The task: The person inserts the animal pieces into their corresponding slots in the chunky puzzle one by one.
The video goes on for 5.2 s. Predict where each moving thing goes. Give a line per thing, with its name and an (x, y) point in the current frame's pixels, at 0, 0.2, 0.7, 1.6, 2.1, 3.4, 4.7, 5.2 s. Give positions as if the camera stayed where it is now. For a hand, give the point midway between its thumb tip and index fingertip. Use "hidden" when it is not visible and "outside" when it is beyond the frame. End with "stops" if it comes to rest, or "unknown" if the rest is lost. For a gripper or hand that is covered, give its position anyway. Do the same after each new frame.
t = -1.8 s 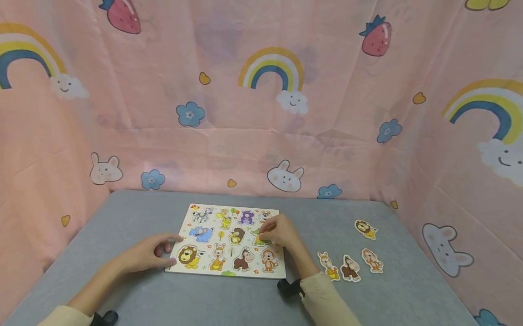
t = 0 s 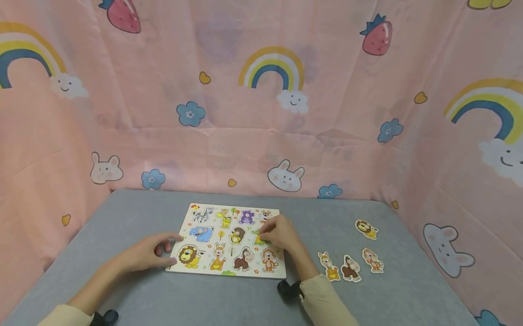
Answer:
right hand: (267, 234) (267, 234) (273, 226) (303, 220) (321, 219) (364, 217) (371, 225) (370, 226)

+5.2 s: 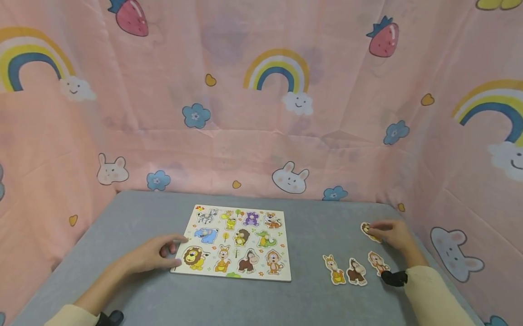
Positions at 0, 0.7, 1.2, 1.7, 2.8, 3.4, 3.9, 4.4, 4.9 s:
lion puzzle piece: (372, 232) (373, 229) (358, 223) (340, 218) (292, 213) (273, 214) (262, 218) (251, 219) (240, 222)
right hand: (375, 229) (376, 224) (362, 219) (344, 214) (297, 209) (278, 210) (266, 214) (256, 215) (246, 218)

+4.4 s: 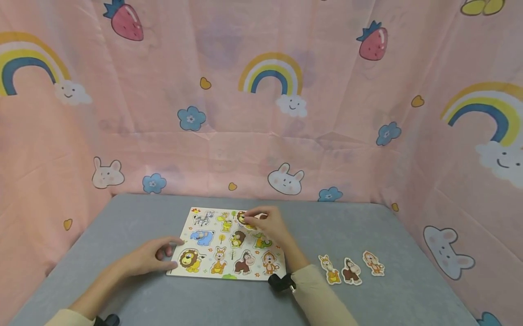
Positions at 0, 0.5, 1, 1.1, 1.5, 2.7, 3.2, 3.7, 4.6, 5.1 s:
lion puzzle piece: (246, 220) (236, 224) (223, 227) (220, 229) (209, 235) (193, 256) stops
right hand: (252, 217) (241, 220) (227, 224) (224, 226) (215, 231) (198, 253) (196, 255) stops

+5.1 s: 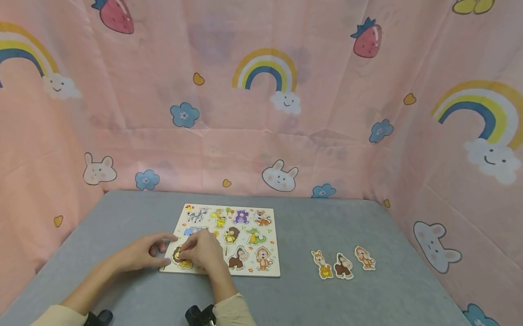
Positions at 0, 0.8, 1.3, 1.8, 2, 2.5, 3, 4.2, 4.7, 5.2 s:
right hand: (189, 253) (190, 254) (192, 249) (212, 231) (219, 228) (233, 226) (265, 228) (318, 241) (326, 250) (327, 258)

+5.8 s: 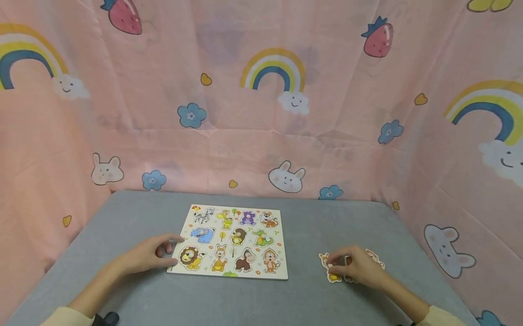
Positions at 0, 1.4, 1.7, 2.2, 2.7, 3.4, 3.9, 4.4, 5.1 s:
kangaroo puzzle piece: (331, 268) (308, 254) (296, 249) (278, 241) (263, 237) (243, 235) (236, 237) (229, 246) (220, 256)
right hand: (333, 266) (312, 251) (301, 246) (283, 238) (268, 234) (250, 232) (243, 234) (235, 241) (226, 250)

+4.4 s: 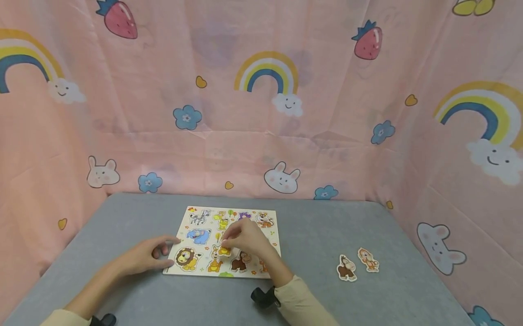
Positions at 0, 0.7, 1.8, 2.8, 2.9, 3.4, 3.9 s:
kangaroo puzzle piece: (224, 246) (216, 257) stops
right hand: (231, 242) (222, 251) (219, 256) stops

